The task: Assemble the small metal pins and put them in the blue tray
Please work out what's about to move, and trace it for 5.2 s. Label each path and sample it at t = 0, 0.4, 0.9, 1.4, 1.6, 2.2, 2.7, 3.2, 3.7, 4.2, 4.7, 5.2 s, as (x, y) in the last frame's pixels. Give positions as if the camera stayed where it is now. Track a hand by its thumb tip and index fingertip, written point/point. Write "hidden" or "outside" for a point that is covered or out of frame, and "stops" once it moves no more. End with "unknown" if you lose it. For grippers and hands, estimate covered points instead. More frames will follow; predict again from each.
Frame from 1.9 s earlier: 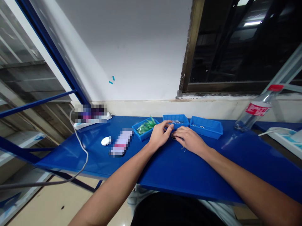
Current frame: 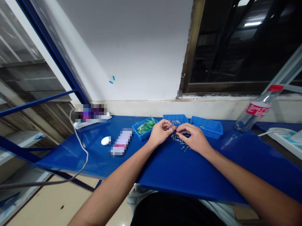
left hand: (177, 129)/(172, 127) (177, 132)/(170, 127) (177, 130)/(173, 128) (179, 130)/(177, 126) (179, 130)/(179, 128) (173, 126)/(174, 126) (174, 127)/(175, 127) stops
right hand: (178, 133)/(177, 133) (180, 129)/(180, 125) (179, 131)/(178, 130) (180, 134)/(178, 127) (182, 132)/(181, 130) (172, 148)/(169, 144) (174, 144)/(169, 145) (176, 142)/(170, 142) (176, 140)/(172, 140) (177, 140)/(173, 141) (178, 139)/(175, 141) (181, 133)/(178, 133)

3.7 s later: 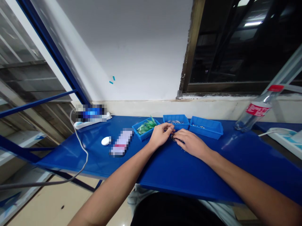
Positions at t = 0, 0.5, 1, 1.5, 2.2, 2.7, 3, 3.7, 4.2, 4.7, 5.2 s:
small metal pin: (172, 128) (173, 129) (173, 129) (173, 129) (178, 130) stops
left hand: (174, 127)/(175, 128) (175, 127)/(175, 129) (175, 128)/(175, 130) (174, 129)/(175, 129) (177, 133)/(178, 129) (178, 131)/(178, 127) (180, 131)/(180, 134) (175, 137)/(178, 131) (177, 133)/(177, 128) (176, 134)/(177, 131) (175, 134)/(176, 130)
right hand: (176, 141)/(172, 140) (177, 140)/(174, 141) (178, 139)/(175, 141) (181, 133)/(178, 133) (180, 131)/(180, 129) (181, 133)/(177, 131) (180, 133)/(178, 132) (178, 134)/(178, 132) (180, 134)/(177, 131) (180, 133)/(177, 132) (178, 133)/(180, 131)

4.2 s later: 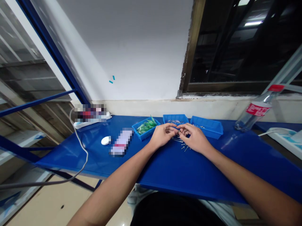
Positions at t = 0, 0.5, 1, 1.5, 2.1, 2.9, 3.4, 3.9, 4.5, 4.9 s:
small metal pin: hidden hidden hidden hidden (177, 138) (177, 129) stops
left hand: (177, 133)/(177, 128) (176, 134)/(177, 131) (175, 134)/(176, 129) (177, 132)/(177, 127) (179, 141)/(181, 136) (175, 131)/(179, 130) (178, 131)/(181, 128) (181, 131)/(178, 128) (177, 134)/(179, 132) (177, 132)/(178, 130)
right hand: (180, 134)/(177, 131) (180, 133)/(177, 132) (177, 133)/(180, 130) (184, 128)/(181, 126) (191, 124)/(191, 125) (180, 132)/(178, 128) (179, 132)/(179, 124) (182, 132)/(178, 130) (180, 132)/(179, 131) (180, 134)/(178, 131)

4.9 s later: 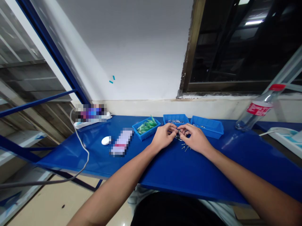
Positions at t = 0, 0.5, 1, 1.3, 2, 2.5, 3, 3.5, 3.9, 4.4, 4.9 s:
small metal pin: hidden hidden hidden hidden hidden hidden hidden hidden (179, 137) (176, 131) (179, 130)
left hand: (177, 132)/(178, 130) (178, 133)/(179, 133) (176, 133)/(177, 133) (179, 132)/(179, 133) (176, 133)/(177, 125) (177, 132)/(177, 124) (175, 131)/(178, 123) (185, 143)/(184, 134) (179, 140)/(182, 138) (174, 133)/(178, 132) (180, 132)/(180, 126)
right hand: (180, 134)/(178, 131) (181, 131)/(179, 130) (180, 134)/(177, 132) (180, 133)/(178, 132) (179, 132)/(179, 128) (181, 131)/(181, 126) (179, 131)/(178, 128) (194, 124)/(193, 124) (191, 126)/(193, 125) (183, 131)/(181, 129) (181, 132)/(180, 131)

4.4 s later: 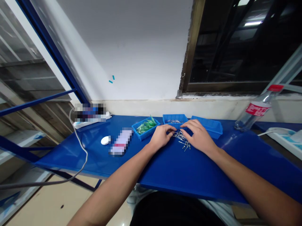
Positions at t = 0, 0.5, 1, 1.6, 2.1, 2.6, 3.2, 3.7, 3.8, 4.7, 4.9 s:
left hand: (174, 133)/(177, 132) (179, 132)/(179, 126) (181, 133)/(181, 128) (175, 134)/(177, 130) (180, 132)/(179, 134) (175, 135)/(177, 131) (178, 133)/(179, 132) (175, 134)/(178, 129) (176, 133)/(177, 128) (180, 142)/(182, 141) (176, 139)/(179, 139)
right hand: (182, 131)/(181, 129) (181, 132)/(179, 131) (182, 132)/(179, 130) (180, 133)/(179, 130) (181, 133)/(178, 132) (179, 133)/(178, 130) (180, 133)/(178, 132) (180, 134)/(178, 130) (181, 134)/(178, 129) (196, 124)/(197, 127) (192, 125)/(193, 126)

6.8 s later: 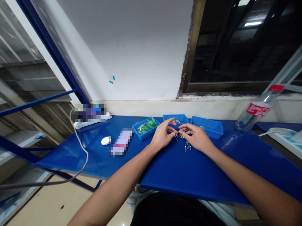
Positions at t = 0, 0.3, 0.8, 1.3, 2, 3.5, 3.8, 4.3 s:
left hand: (176, 133)/(176, 119) (177, 134)/(179, 123) (180, 133)/(177, 122) (177, 136)/(178, 122) (179, 131)/(177, 120) (175, 136)/(178, 135) (177, 133)/(180, 127) (177, 131)/(175, 130)
right hand: (180, 132)/(179, 129) (180, 136)/(179, 130) (181, 133)/(180, 133) (179, 134)/(180, 136) (179, 132)/(178, 133) (183, 133)/(179, 132) stops

